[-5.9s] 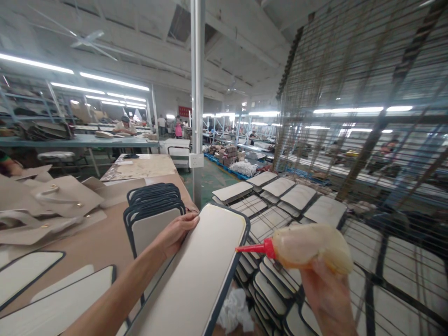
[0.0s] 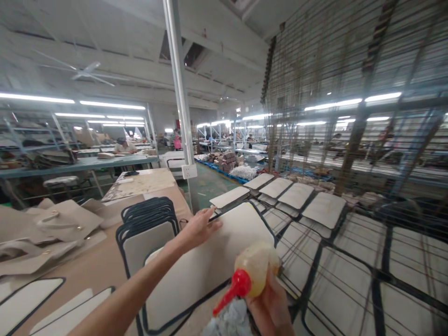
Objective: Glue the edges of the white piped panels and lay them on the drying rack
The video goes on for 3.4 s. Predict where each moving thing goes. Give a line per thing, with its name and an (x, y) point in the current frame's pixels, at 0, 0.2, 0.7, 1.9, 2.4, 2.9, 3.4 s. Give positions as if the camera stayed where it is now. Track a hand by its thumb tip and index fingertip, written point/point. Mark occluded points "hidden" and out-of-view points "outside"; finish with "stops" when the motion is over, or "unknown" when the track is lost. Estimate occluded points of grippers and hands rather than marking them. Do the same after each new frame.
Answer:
glue bottle with red nozzle: (253, 269) (253, 269) (309, 230) (304, 232) (308, 240) (300, 241) (293, 245)
white panel with dark piping: (206, 261) (207, 261) hidden (165, 283) (183, 277) (189, 273) (186, 276)
left hand: (220, 224)/(220, 215) (222, 221)/(219, 224) unknown
right hand: (270, 265)/(259, 255) (272, 268)/(261, 258) (320, 229)/(315, 220) (308, 237)/(313, 215) (309, 241)/(321, 231) (299, 242)/(310, 232) (291, 248)/(308, 226)

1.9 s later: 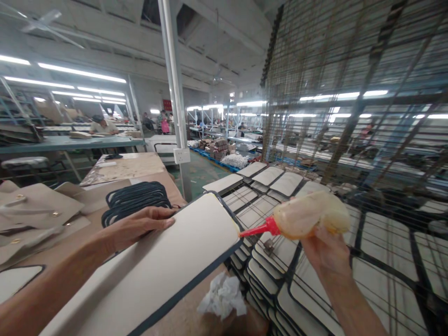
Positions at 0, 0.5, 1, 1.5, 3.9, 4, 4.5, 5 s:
glue bottle with red nozzle: (308, 216) (311, 222) (303, 224) (296, 228) hidden (332, 243) (301, 196) (292, 201)
white panel with dark piping: (165, 266) (182, 259) (189, 255) (186, 258) (225, 202) (227, 210) (232, 241) (213, 249)
left hand: (178, 223)/(190, 220) (188, 221)/(198, 219) (195, 217)/(203, 218) (199, 210)/(201, 215) (209, 183)/(209, 185) (212, 184)/(211, 186) (230, 203)/(231, 198) (211, 215)/(215, 203)
right hand: (314, 220)/(316, 200) (313, 224)/(323, 214) (304, 225)/(313, 216) (297, 230)/(312, 210) unknown

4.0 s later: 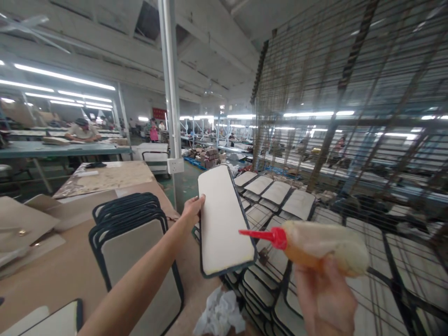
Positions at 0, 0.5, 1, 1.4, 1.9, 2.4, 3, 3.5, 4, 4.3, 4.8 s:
glue bottle with red nozzle: (322, 246) (293, 205) (286, 210) (266, 228) (270, 211) (266, 218) (243, 232) (314, 214) (309, 211) (298, 219) (299, 225)
white panel with dark piping: (223, 220) (232, 251) (215, 260) (194, 269) (197, 268) (194, 269) (193, 266) (190, 275) (206, 279) (217, 271) (201, 285)
left hand: (209, 195)/(208, 197) (229, 213)/(229, 208) (213, 226)/(215, 214) (195, 231)/(198, 216) (195, 230)/(198, 213) (189, 233)/(194, 214) (193, 230)/(196, 218) (187, 251)/(201, 227) (192, 263)/(205, 234) (197, 262)/(206, 233) (191, 264)/(204, 239)
right hand: (320, 251)/(323, 236) (293, 210)/(306, 198) (285, 216)/(297, 204) (266, 235)/(274, 218) (272, 222)/(279, 207) (269, 221)/(274, 212) (244, 235)/(254, 218) (327, 210)/(316, 202) (316, 213)/(317, 204) (307, 217)/(305, 211) (305, 226)/(308, 213)

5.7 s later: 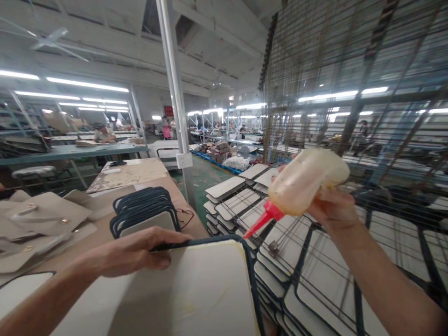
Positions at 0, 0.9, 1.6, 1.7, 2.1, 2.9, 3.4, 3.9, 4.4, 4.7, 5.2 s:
glue bottle with red nozzle: (302, 182) (319, 198) (304, 220) (290, 232) (319, 227) (298, 218) (292, 216) (303, 224) (307, 230) (316, 253) hidden
white panel with dark piping: (175, 297) hidden (228, 250) (227, 247) (242, 246) (245, 247) (247, 247) (245, 254) (251, 252) (266, 254) (335, 271)
right hand: (315, 189)/(307, 162) (323, 204)/(319, 183) (304, 224)/(314, 216) (295, 234)/(303, 222) (324, 222)/(328, 219) (303, 215)/(308, 213) (297, 215)/(302, 211) (305, 222)/(313, 217) (306, 236)/(319, 227) (322, 251)/(327, 243) unknown

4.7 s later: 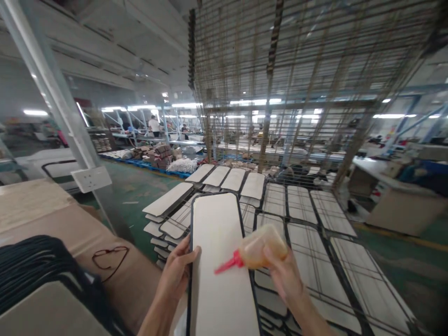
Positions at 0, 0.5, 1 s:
glue bottle with red nozzle: (261, 247) outside outside
white panel with dark piping: (221, 269) (276, 248) (289, 242)
left hand: (203, 249)/(200, 231) (261, 217)/(261, 215) (274, 223)/(277, 216)
right hand: (265, 245)/(267, 232) outside/(443, 278) outside/(447, 278)

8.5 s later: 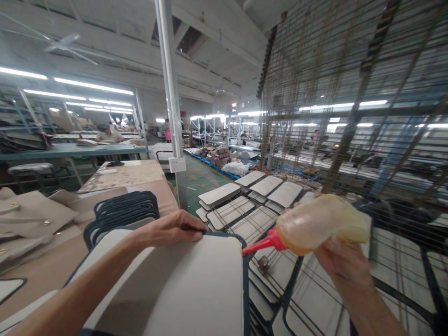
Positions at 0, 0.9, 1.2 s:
glue bottle with red nozzle: (318, 225) (315, 250) (316, 249)
left hand: (207, 237)/(212, 247) (197, 236)/(203, 244) (194, 234)/(199, 240)
right hand: (327, 232)/(320, 198) (321, 260)/(310, 220) (324, 265)/(310, 221)

